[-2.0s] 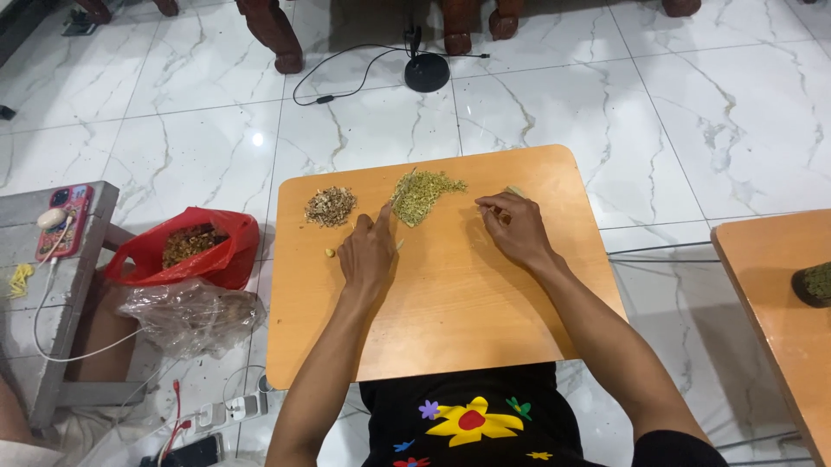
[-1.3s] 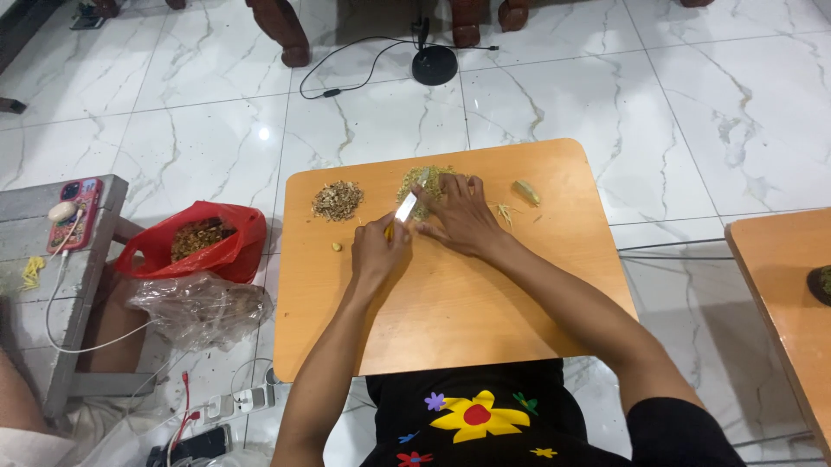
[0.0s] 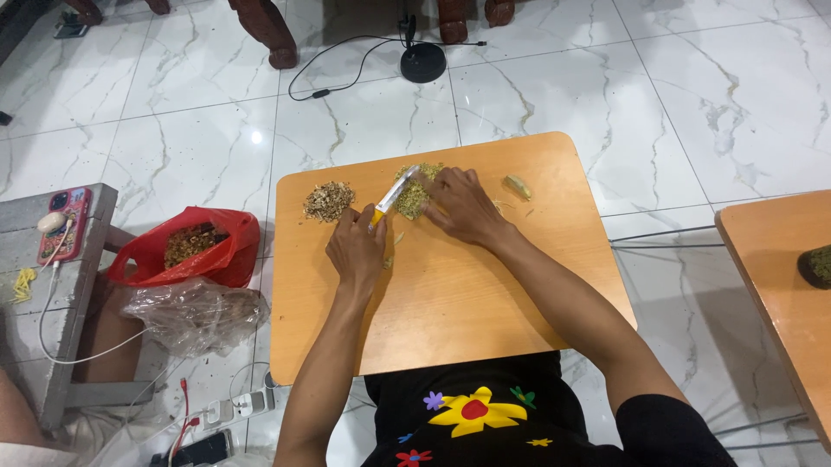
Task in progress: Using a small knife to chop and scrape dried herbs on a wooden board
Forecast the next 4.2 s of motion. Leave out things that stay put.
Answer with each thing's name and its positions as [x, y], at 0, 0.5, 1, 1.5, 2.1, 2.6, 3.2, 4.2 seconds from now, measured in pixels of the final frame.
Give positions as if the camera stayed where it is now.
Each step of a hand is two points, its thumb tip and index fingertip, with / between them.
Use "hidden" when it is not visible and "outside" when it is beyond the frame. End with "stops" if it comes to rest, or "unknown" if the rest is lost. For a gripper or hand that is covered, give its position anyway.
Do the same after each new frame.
right hand: [422, 205]/[414, 174] [413, 214]/[403, 181] [405, 212]/[404, 184] [410, 210]/[400, 187] [404, 224]/[395, 202] [413, 204]/[413, 182] [427, 191]/[427, 170] [432, 189]/[430, 153]

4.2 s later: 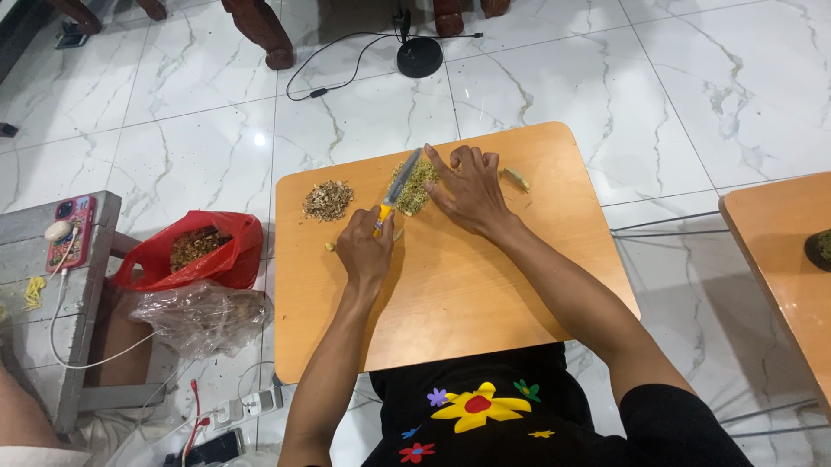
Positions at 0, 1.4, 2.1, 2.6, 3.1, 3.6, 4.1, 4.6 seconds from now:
left hand: [390, 215]/[381, 208] [381, 209]/[391, 226] [381, 209]/[390, 223] [385, 209]/[394, 226] [384, 210]/[393, 226] [386, 210]/[397, 227] [370, 204]/[381, 221] [369, 204]/[384, 219]
right hand: [428, 185]/[425, 149] [403, 217]/[390, 188] [408, 208]/[400, 182] [409, 216]/[397, 192] [422, 208]/[410, 181] [428, 198]/[419, 172] [435, 186]/[436, 188] [419, 202]/[414, 199]

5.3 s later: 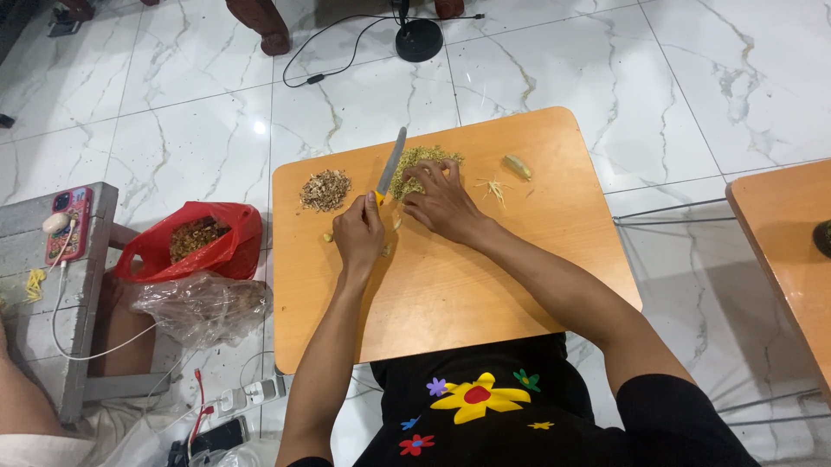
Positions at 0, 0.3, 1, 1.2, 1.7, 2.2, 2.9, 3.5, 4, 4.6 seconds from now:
small knife with yellow handle: [387, 176] [386, 177] [388, 177] [387, 179] [401, 196] [404, 195] [406, 196] [407, 196] [411, 200] [413, 200]
left hand: [367, 194]/[379, 212] [364, 194]/[379, 212] [367, 195]/[382, 213] [370, 196]/[380, 208] [392, 203]/[392, 214] [394, 206]/[392, 228] [404, 212]/[398, 204] [406, 214]/[397, 216] [410, 215]/[401, 213] [413, 216]/[403, 211]
right hand: [403, 208]/[414, 203] [405, 192]/[418, 190] [423, 168]/[420, 167] [426, 162]/[426, 161] [436, 164]/[423, 158] [429, 179]/[419, 174] [433, 175]/[418, 167] [427, 177]/[419, 174] [432, 174]/[425, 176] [436, 172]/[431, 178]

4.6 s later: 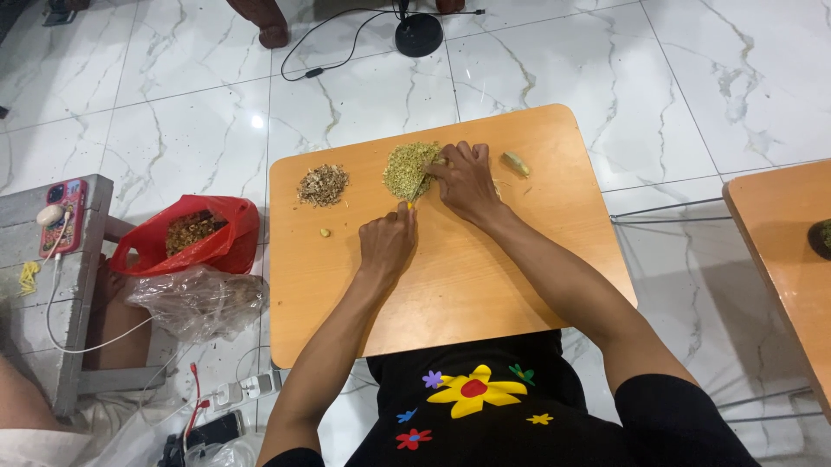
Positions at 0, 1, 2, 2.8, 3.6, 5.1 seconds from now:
small knife with yellow handle: [414, 196] [396, 189] [396, 186] [409, 190] [399, 189] [417, 196]
left hand: [414, 212]/[404, 207] [386, 207]/[388, 230] [383, 208]/[383, 189] [401, 210]/[400, 210] [392, 215]/[386, 215] [415, 216]/[406, 222]
right hand: [438, 168]/[433, 174] [420, 190]/[417, 192] [422, 181]/[397, 177] [460, 158]/[427, 143] [464, 160]/[431, 142] [494, 135]/[486, 110]

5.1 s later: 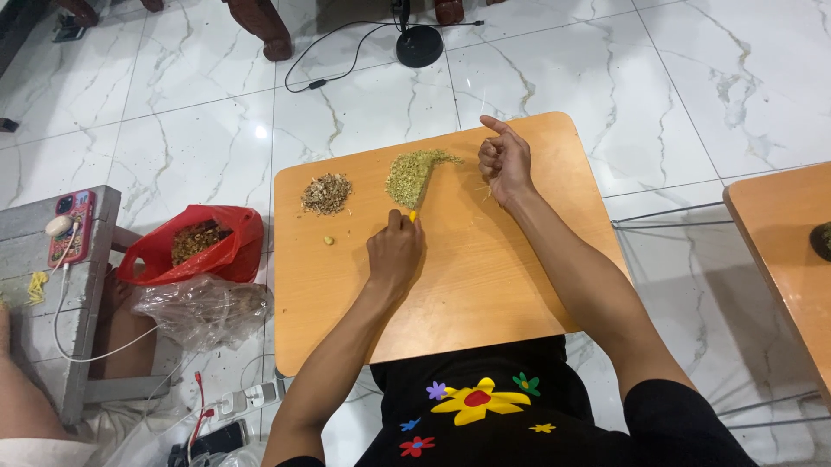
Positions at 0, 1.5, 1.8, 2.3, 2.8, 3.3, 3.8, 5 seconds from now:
small knife with yellow handle: [418, 202] [407, 193] [403, 195] [398, 194] [407, 197] [399, 191] [412, 198] [400, 190]
left hand: [416, 222]/[407, 227] [398, 218]/[396, 212] [391, 218]/[388, 204] [387, 214]/[383, 205] [402, 213]/[400, 212] [392, 212]/[390, 216] [404, 217]/[400, 219] [395, 211]/[395, 215]
right hand: [494, 142]/[485, 116] [455, 174]/[438, 151] [433, 193]/[410, 182] [453, 177]/[431, 157] [462, 160]/[436, 145] [464, 159]/[443, 139] [456, 161]/[449, 129] [446, 170]/[454, 123]

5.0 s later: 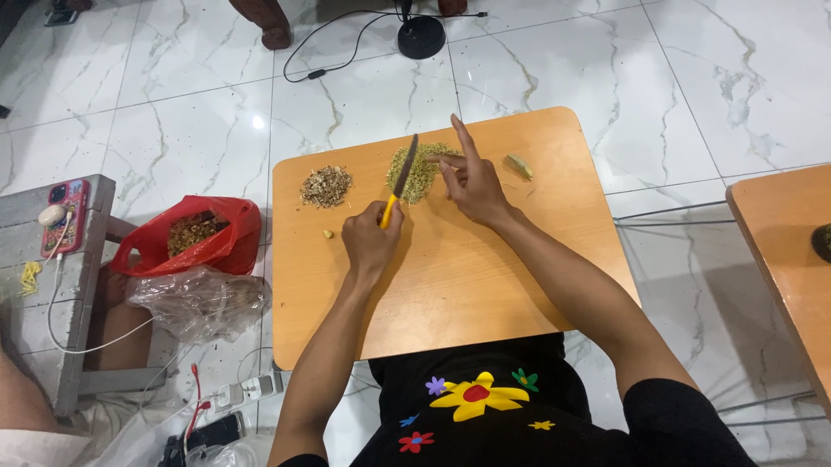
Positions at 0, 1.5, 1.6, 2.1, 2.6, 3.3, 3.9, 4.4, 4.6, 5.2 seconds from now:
small knife with yellow handle: [399, 185] [400, 176] [400, 175] [416, 200] [433, 218] [382, 201] [409, 185] [402, 188] [420, 203] [427, 204]
left hand: [393, 206]/[394, 211] [391, 216]/[391, 226] [391, 219]/[393, 227] [412, 229]/[414, 200] [427, 239]/[436, 220] [391, 214]/[386, 195] [408, 210]/[400, 205] [399, 208]/[397, 179] [414, 230]/[420, 199] [426, 233]/[425, 202]
right hand: [446, 165]/[454, 116] [372, 173]/[386, 236] [370, 175]/[389, 237] [461, 198]/[454, 190] [463, 199]/[462, 199] [480, 187]/[480, 185] [485, 182]/[483, 181] [498, 178]/[495, 174] [501, 181]/[494, 174] [481, 188]/[480, 182]

